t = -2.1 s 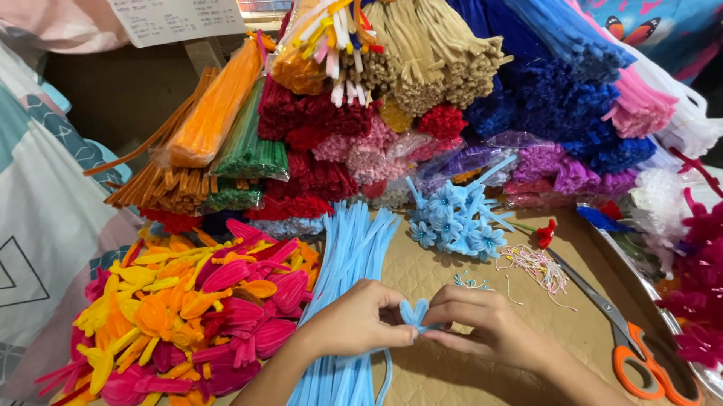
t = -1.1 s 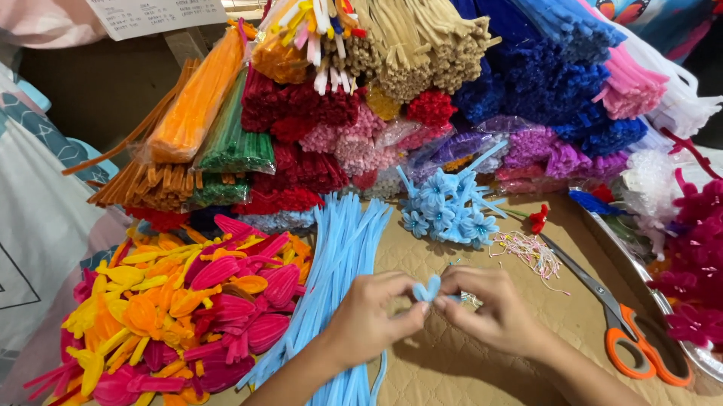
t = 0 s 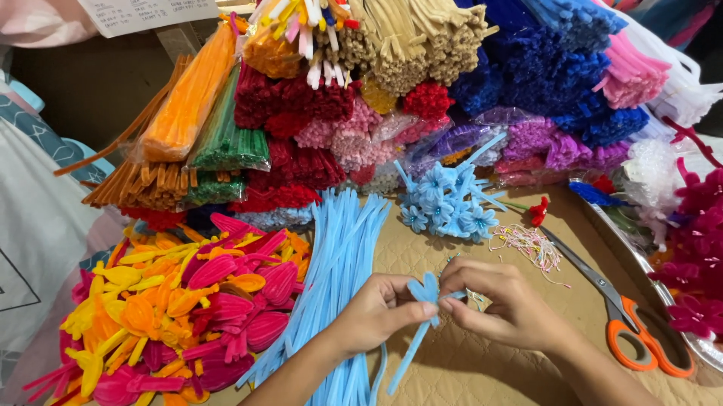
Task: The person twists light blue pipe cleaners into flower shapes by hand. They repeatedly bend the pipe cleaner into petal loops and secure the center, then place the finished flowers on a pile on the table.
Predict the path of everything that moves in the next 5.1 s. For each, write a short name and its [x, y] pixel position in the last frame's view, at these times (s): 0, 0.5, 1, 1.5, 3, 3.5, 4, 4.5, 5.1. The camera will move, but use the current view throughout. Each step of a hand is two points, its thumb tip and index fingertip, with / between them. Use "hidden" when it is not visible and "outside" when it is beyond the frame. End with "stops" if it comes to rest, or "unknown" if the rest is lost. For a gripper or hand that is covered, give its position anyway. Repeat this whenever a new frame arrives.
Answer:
light blue pipe cleaner: [428, 307] [433, 293] [430, 294] [416, 279] [406, 285] [420, 312] stops
left hand: [434, 309]/[434, 310] [437, 296]/[431, 295] [432, 294]/[430, 296] [411, 270]/[403, 282] [383, 241]/[380, 229] [359, 235]/[367, 230] [384, 249]/[383, 245] [389, 245]/[383, 228] [376, 238]/[370, 238]
right hand: [442, 302]/[443, 305] [445, 282]/[445, 290] [437, 285]/[424, 277] [430, 293]/[438, 302] [418, 283]/[414, 283] [367, 265]/[380, 276] [391, 249]/[389, 253] [407, 276]/[402, 279] [408, 273]/[400, 269]

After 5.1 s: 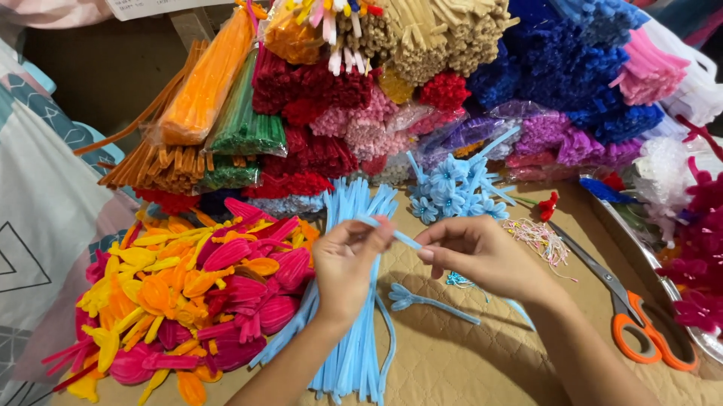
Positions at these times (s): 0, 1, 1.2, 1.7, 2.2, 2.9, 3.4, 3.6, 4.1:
light blue pipe cleaner: [415, 245] [455, 238] [449, 240] [442, 251] [437, 263] [443, 281] [440, 257] [440, 233] [442, 254]
left hand: [392, 225]/[385, 225] [411, 242]/[410, 228] [414, 253]/[408, 250] [426, 253]/[422, 256] [417, 273]/[415, 272] [423, 295]/[420, 292] [420, 268]/[416, 268] [426, 239]/[424, 238] [436, 234]/[436, 236]
right hand: [423, 260]/[414, 256] [437, 243]/[437, 241] [439, 249]/[444, 247] [450, 252]/[454, 251] [445, 263]/[449, 260] [451, 281]/[452, 283] [454, 259]/[448, 257] [452, 245]/[448, 243] [437, 258]/[438, 257]

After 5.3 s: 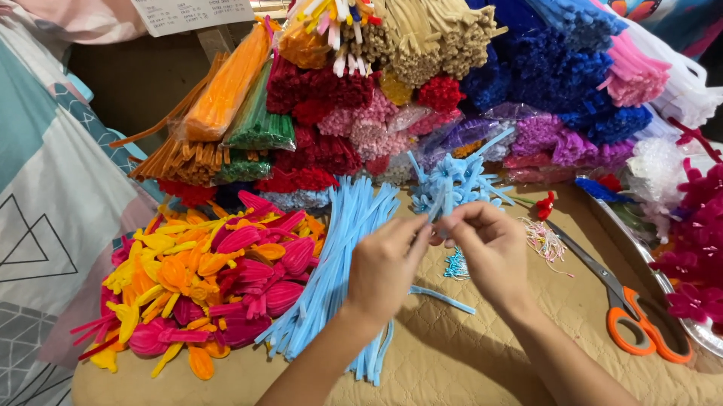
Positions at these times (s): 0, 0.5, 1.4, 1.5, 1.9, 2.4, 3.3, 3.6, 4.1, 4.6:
light blue pipe cleaner: [442, 208] [427, 201] [453, 199] [455, 198] [455, 324] [433, 298] [409, 291] [412, 292] [418, 286] [479, 291]
left hand: [426, 228]/[429, 220] [424, 217]/[429, 209] [457, 212]/[453, 210] [454, 210]/[452, 210] [465, 316]/[458, 323] [469, 318]/[467, 318] [446, 307]/[442, 307] [446, 307]/[442, 309] [437, 291]/[433, 294] [469, 291]/[474, 281]
right hand: [445, 219]/[442, 219] [436, 219]/[431, 212] [454, 222]/[457, 218] [454, 223]/[455, 218] [523, 333]/[476, 305] [485, 316]/[490, 316] [473, 310]/[459, 296] [460, 309]/[460, 295] [480, 285]/[477, 284] [489, 280]/[459, 244]

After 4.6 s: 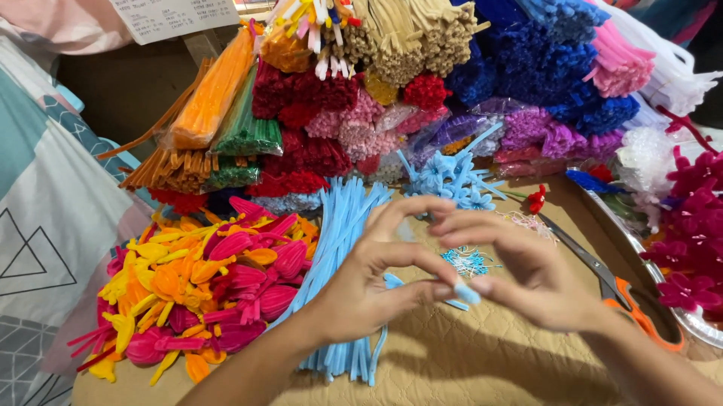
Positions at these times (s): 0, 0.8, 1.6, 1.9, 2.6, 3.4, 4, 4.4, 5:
light blue pipe cleaner: [462, 292] [435, 256] [444, 272] [436, 289] [437, 306] [436, 315] [439, 318] [438, 328] [419, 334]
left hand: [452, 293]/[456, 283] [432, 251]/[434, 259] [438, 276]/[435, 276] [435, 304]/[430, 306] [432, 334]/[420, 346] [439, 333]/[428, 344] [444, 323]/[453, 319] [439, 342]/[426, 346] [420, 347]/[411, 351]
right hand: [471, 281]/[442, 246] [439, 262]/[438, 252] [448, 280]/[447, 274] [469, 298]/[446, 286] [460, 308]/[445, 291] [440, 304]/[437, 308] [437, 300]/[433, 296] [443, 309]/[426, 294] [432, 348]/[426, 336]

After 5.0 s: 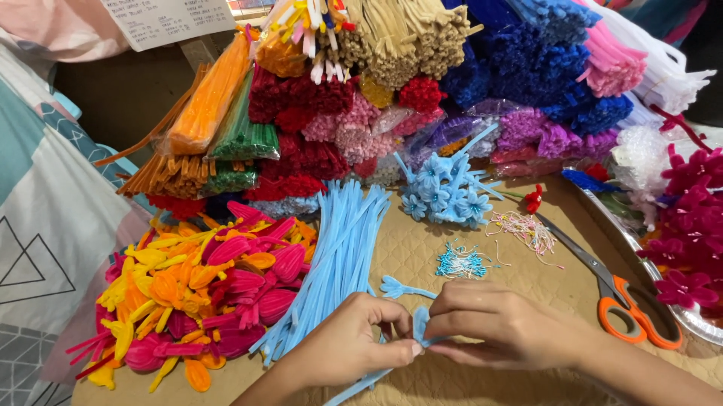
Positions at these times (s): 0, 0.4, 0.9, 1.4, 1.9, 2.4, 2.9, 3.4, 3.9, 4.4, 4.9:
light blue pipe cleaner: [419, 336] [417, 328] [414, 337] [439, 339] [418, 315] [434, 323] [422, 303] [432, 323] [415, 290] [407, 285] [405, 286]
left hand: [420, 349]/[411, 354] [414, 340]/[405, 347] [416, 352]/[409, 365] [431, 336]/[427, 334] [420, 320]/[415, 330] [433, 334]/[425, 333] [426, 311]/[413, 313] [439, 334]/[417, 341] [419, 289]/[426, 286] [408, 286]/[410, 284] [408, 290]/[400, 301]
right hand: [431, 350]/[425, 338] [429, 339]/[422, 328] [444, 351]/[422, 338] [441, 319]/[453, 337] [441, 322]/[430, 312] [445, 338]/[449, 334] [436, 300]/[436, 303] [441, 298]/[441, 312] [443, 281]/[423, 275] [432, 297]/[438, 303] [423, 299]/[420, 296]

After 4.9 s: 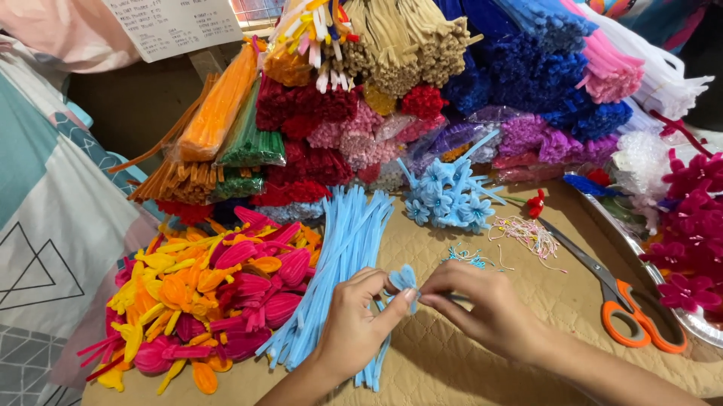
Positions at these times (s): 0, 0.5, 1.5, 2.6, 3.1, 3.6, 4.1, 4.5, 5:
light blue pipe cleaner: [408, 288] [421, 320] [421, 322] [423, 323] [425, 303] [424, 305] [424, 304] [423, 295] [417, 290]
left hand: [411, 292]/[402, 302] [424, 337]/[400, 350] [428, 335]/[408, 350] [421, 333]/[408, 333] [424, 312]/[419, 323] [428, 317]/[430, 323] [419, 310]/[415, 313] [420, 300]/[415, 311] [410, 292]/[407, 303]
right hand: [425, 301]/[422, 298] [448, 311]/[439, 302] [435, 308]/[438, 313] [439, 307]/[427, 307] [444, 293]/[438, 273] [446, 292]/[433, 284] [445, 308]/[431, 308] [443, 288]/[436, 267] [446, 294]/[436, 277]

